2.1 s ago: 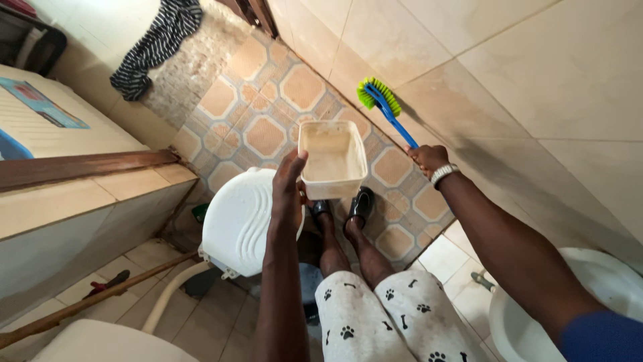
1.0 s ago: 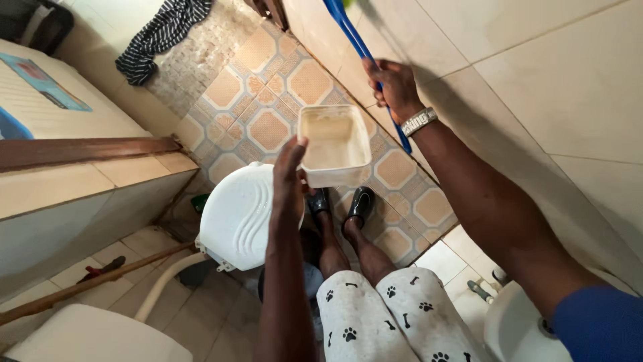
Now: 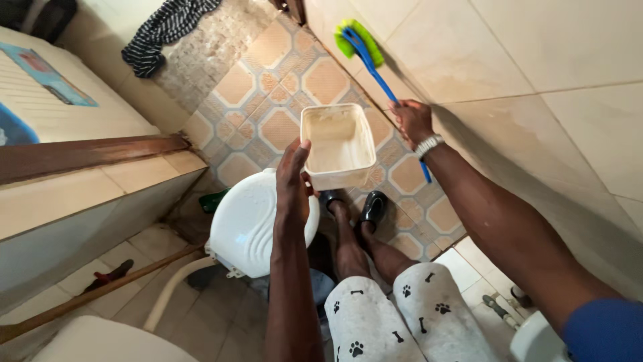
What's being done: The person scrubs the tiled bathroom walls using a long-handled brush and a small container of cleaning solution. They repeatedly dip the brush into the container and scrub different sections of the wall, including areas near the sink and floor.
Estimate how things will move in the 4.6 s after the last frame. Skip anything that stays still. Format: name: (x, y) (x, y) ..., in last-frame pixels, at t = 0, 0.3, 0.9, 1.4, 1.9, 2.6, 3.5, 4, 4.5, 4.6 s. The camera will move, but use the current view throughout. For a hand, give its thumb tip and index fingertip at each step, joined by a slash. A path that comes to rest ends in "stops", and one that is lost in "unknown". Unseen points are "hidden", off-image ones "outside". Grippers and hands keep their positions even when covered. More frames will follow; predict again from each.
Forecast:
blue long-handled brush with green bristles: (386, 89) (354, 33) (346, 45) (345, 68) (347, 26) outside (443, 48) (441, 39) outside outside
small white rectangular plastic container: (338, 146) (320, 125) (302, 115) (295, 108) (302, 119) (304, 90) (294, 125) (298, 135) (303, 188) (304, 179)
left hand: (303, 145)/(310, 137) (284, 122)/(294, 116) (268, 111)/(281, 111) (260, 105)/(274, 104) (267, 115)/(281, 116) (260, 86)/(275, 81) (194, 115)/(244, 86) (184, 141)/(239, 100) (181, 212)/(238, 144) (183, 209)/(239, 143)
right hand: (389, 102)/(389, 106) (355, 48)/(358, 56) (347, 62)/(349, 69) (345, 75)/(347, 82) (348, 42)/(351, 46) (372, 24)/(371, 44) (451, 85)/(442, 103) (456, 56)/(452, 101) outside outside

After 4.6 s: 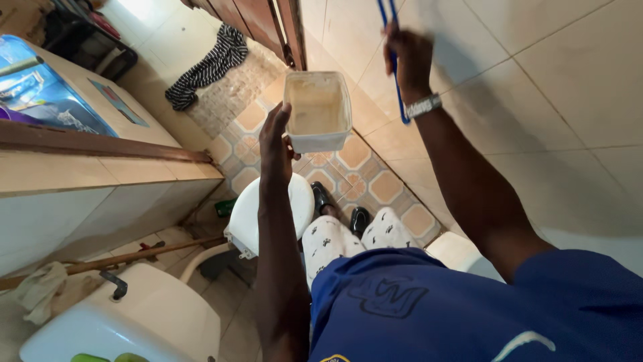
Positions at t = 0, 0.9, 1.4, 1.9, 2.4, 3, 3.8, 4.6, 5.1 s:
blue long-handled brush with green bristles: (392, 28) (358, 89) (284, 156) (282, 224) (288, 245) (292, 255) (289, 258) (275, 192) (351, 49)
small white rectangular plastic container: (318, 111) (311, 130) (287, 208) (305, 263) (302, 280) (296, 267) (306, 274) (287, 248) (318, 160)
left hand: (283, 109)/(292, 102) (286, 144)/(285, 135) (284, 232)/(278, 226) (309, 277)/(309, 272) (310, 274)/(306, 292) (307, 264)/(301, 275) (320, 278)/(319, 281) (296, 268)/(286, 258) (309, 183)/(306, 173)
right hand: (392, 31)/(384, 50) (359, 97)/(362, 111) (291, 163)/(302, 170) (293, 228)/(305, 227) (298, 247)/(307, 245) (301, 256)/(308, 253) (294, 257)/(307, 254) (284, 192)/(300, 197) (361, 65)/(361, 86)

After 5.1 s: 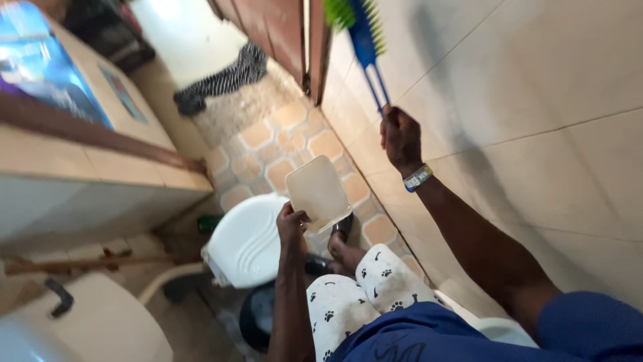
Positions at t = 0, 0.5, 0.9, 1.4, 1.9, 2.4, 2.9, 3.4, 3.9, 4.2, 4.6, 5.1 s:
blue long-handled brush with green bristles: (378, 88) (407, 108) (424, 113) (477, 11) outside (436, 25) (386, 85) (376, 35) (379, 74) (368, 135) (348, 96) (346, 134)
small white rectangular plastic container: (318, 193) (333, 160) outside outside (310, 197) (319, 187) (327, 166) (315, 150) (306, 148) (307, 148) (305, 153) (309, 158)
left hand: (305, 216)/(303, 204) (313, 168)/(313, 170) outside outside (276, 193)/(275, 186) (296, 194)/(292, 182) (304, 174)/(302, 162) (295, 154)/(296, 149) (288, 152)/(290, 147) (290, 151)/(293, 145) (290, 156)/(291, 151) (298, 160)/(294, 153)
right hand: (386, 107)/(381, 128) (417, 128)/(416, 143) (434, 130)/(431, 146) (489, 49)/(470, 93) outside (442, 48)/(427, 79) (393, 92)/(392, 114) (387, 59)/(379, 78) (383, 97)/(373, 110) (373, 139)/(376, 159) (354, 108)/(354, 126) (347, 138)/(351, 152)

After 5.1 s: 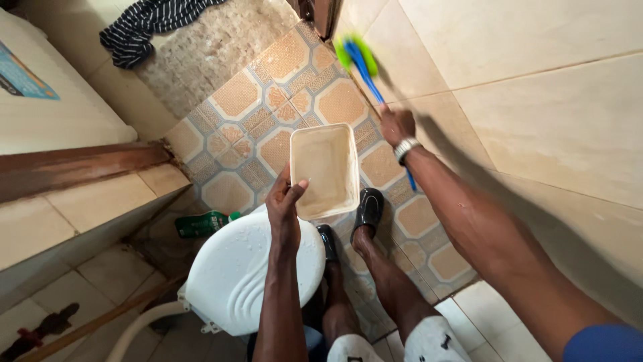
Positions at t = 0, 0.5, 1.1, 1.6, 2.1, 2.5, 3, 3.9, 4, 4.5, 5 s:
blue long-handled brush with green bristles: (378, 96) (387, 135) (369, 120) (434, 202) (456, 221) (482, 232) (517, 262) (502, 224) (552, 259) outside outside
small white rectangular plastic container: (325, 171) (327, 168) (332, 168) (351, 197) (371, 227) (379, 253) (503, 286) (428, 269) (441, 279) outside outside
left hand: (303, 183)/(295, 159) (310, 180)/(304, 157) (316, 180)/(312, 159) (336, 205)/(332, 179) (353, 236)/(347, 208) (368, 261)/(353, 238) (493, 292)/(450, 254) (412, 276)/(393, 249) (424, 286)/(402, 255) outside/(468, 343) outside
right hand: (381, 103)/(386, 126) (389, 138)/(393, 155) (372, 127)/(374, 134) (434, 209)/(439, 225) (456, 227)/(466, 239) (490, 248)/(492, 265) (521, 274)/(526, 287) (512, 244)/(509, 257) (569, 285)/(561, 296) outside outside

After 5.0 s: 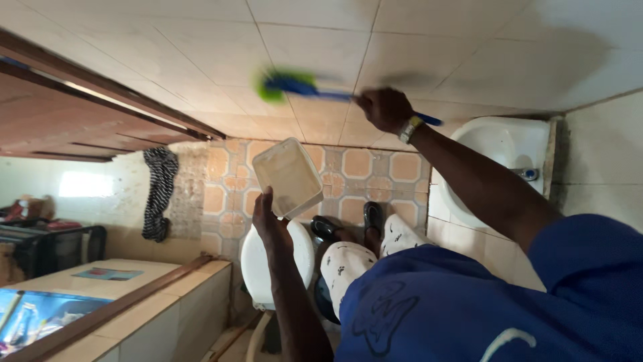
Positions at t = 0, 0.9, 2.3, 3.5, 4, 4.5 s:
blue long-handled brush with green bristles: (342, 97) (403, 100) (432, 56) outside outside outside
small white rectangular plastic container: (287, 179) (306, 178) (295, 133) (423, 7) (554, 2) (635, 42)
left hand: (265, 192)/(273, 188) (279, 177)/(282, 170) (250, 124)/(271, 117) outside outside outside
right hand: (353, 97)/(366, 106) (415, 103)/(426, 108) (452, 56)/(468, 64) outside outside outside

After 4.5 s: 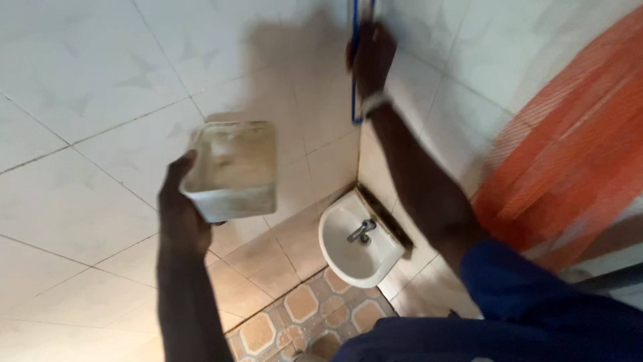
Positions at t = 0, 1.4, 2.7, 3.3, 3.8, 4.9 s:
blue long-handled brush with green bristles: (360, 25) (339, 198) (272, 266) (281, 264) (349, 136) (507, 75)
small white rectangular plastic container: (231, 171) (321, 68) (242, 198) (234, 193) (233, 180) (282, 147)
left hand: (184, 156)/(206, 151) (274, 63)/(312, 88) (217, 173)/(240, 185) (208, 171)/(233, 184) (204, 157)/(234, 168) (258, 118)/(280, 135)
right hand: (368, 29)/(354, 48) (340, 204)/(326, 220) (293, 231)/(279, 238) (299, 229)/(284, 234) (345, 152)/(328, 177) (477, 113)/(495, 128)

